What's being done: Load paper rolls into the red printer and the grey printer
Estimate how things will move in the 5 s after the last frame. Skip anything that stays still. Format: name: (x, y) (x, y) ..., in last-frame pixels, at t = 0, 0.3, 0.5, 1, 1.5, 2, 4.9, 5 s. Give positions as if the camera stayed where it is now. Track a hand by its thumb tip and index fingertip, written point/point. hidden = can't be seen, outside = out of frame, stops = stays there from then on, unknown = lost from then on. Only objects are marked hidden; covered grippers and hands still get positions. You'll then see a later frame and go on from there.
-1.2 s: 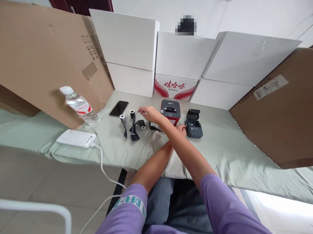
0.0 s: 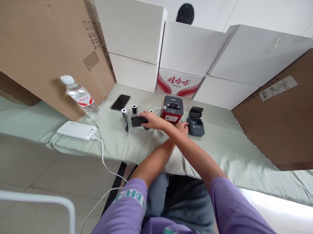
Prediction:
black paper roll with white end: (139, 121) (199, 110) (207, 116) (206, 119) (204, 125) (210, 120) (204, 119) (203, 119)
left hand: (186, 127)/(190, 125) (191, 126)/(191, 125) (196, 127)/(192, 115) (198, 132)/(197, 119) (196, 131)/(195, 119) (201, 118)/(202, 115) (197, 124)/(204, 117) (196, 124)/(205, 118)
right hand: (143, 125)/(137, 120) (193, 112)/(197, 106) (204, 117)/(210, 109) (199, 120)/(204, 109) (221, 116)/(217, 115) (216, 117)/(210, 118) (206, 118)/(205, 118) (210, 117)/(207, 118)

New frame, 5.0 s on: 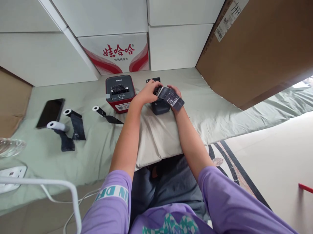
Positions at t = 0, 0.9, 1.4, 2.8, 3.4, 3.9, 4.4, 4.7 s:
black paper roll with white end: (159, 91) (158, 99) (158, 99) hidden hidden hidden hidden hidden
left hand: (156, 100)/(163, 88) (149, 91)/(158, 85) (154, 89)/(161, 83) (155, 97)/(155, 88) (155, 96)/(154, 90) (149, 99)/(151, 93) (131, 103)/(131, 92) (115, 104)/(105, 95)
right hand: (170, 84)/(168, 87) (171, 83)/(168, 87) (171, 83)/(168, 86) (163, 91)/(163, 84) (163, 94)/(164, 86) (164, 93)/(165, 87) stops

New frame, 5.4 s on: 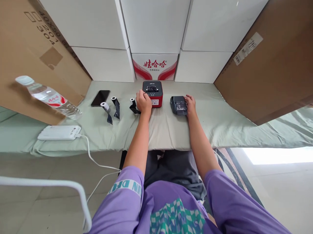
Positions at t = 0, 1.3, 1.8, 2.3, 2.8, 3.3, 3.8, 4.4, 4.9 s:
thin black paper roll with hollow core: hidden (153, 88) (152, 88) (152, 87) (153, 89) (155, 89) (153, 86) (129, 68) (120, 93)
left hand: (143, 94)/(146, 93) (145, 95)/(147, 93) (148, 95)/(143, 93) (148, 95)/(145, 95) (148, 95)/(145, 95) (148, 95)/(146, 95) (148, 95)/(146, 95) (149, 95)/(146, 92) (160, 98)/(155, 91)
right hand: (185, 99)/(186, 96) (155, 88)/(152, 88) (156, 86)/(156, 82) (153, 86)/(151, 87) (157, 93)/(156, 91) (159, 93)/(157, 93) (155, 91)/(154, 88) (126, 66)/(131, 64) (125, 96)/(121, 92)

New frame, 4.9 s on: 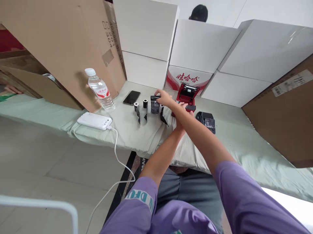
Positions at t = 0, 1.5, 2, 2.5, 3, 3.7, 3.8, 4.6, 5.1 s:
black paper roll with white end: (145, 104) (165, 94) (195, 93) (197, 95) (193, 92) (185, 97) (188, 97) (187, 101) hidden
thin black paper roll with hollow core: (156, 98) hidden (154, 106) stops
right hand: (158, 101)/(155, 96) (166, 97)/(168, 92) (193, 96)/(197, 94) (194, 92)/(196, 96) (190, 96)/(193, 95) (185, 100)/(184, 97) (187, 98)/(186, 97) (198, 91)/(199, 83) (192, 100)/(188, 97)

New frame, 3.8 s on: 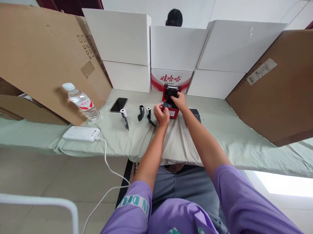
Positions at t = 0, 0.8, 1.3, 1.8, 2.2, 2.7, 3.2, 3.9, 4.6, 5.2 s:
left hand: (164, 109)/(162, 105) (164, 110)/(170, 108) (163, 109)/(169, 108) (163, 109)/(168, 107) (164, 104)/(164, 99) (163, 104)/(163, 100) (170, 108)/(166, 103) (181, 121)/(183, 116) stops
right hand: (171, 98)/(170, 97) (180, 90)/(180, 82) (175, 100)/(172, 96) (174, 104)/(171, 101) (176, 104)/(173, 98) (176, 105)/(176, 96) (199, 99)/(198, 94) (201, 107)/(199, 107) (209, 107)/(206, 106) (194, 116)/(191, 114)

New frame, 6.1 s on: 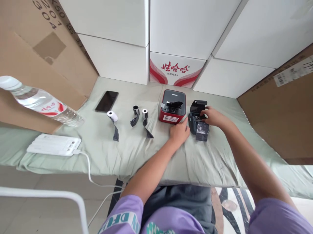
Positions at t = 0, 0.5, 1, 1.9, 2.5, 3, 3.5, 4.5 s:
black paper roll with white end: (200, 118) (203, 108) (121, 103) (121, 114) stops
thin black paper roll with hollow core: (136, 111) (136, 111) (135, 108) (132, 102) (138, 103) (193, 104) (212, 116) (212, 115)
left hand: (187, 127)/(187, 118) (187, 127)/(187, 117) (187, 126)/(186, 118) (189, 127)/(189, 119) (195, 134)/(200, 125) (193, 134)/(195, 128) (192, 128)/(193, 121) (191, 126)/(195, 125)
right hand: (202, 120)/(199, 116) (207, 109)/(207, 105) (114, 99)/(116, 97) (132, 106)/(129, 102) (136, 108)/(141, 100) (187, 107)/(190, 92) (210, 115)/(213, 109) (209, 117)/(216, 108)

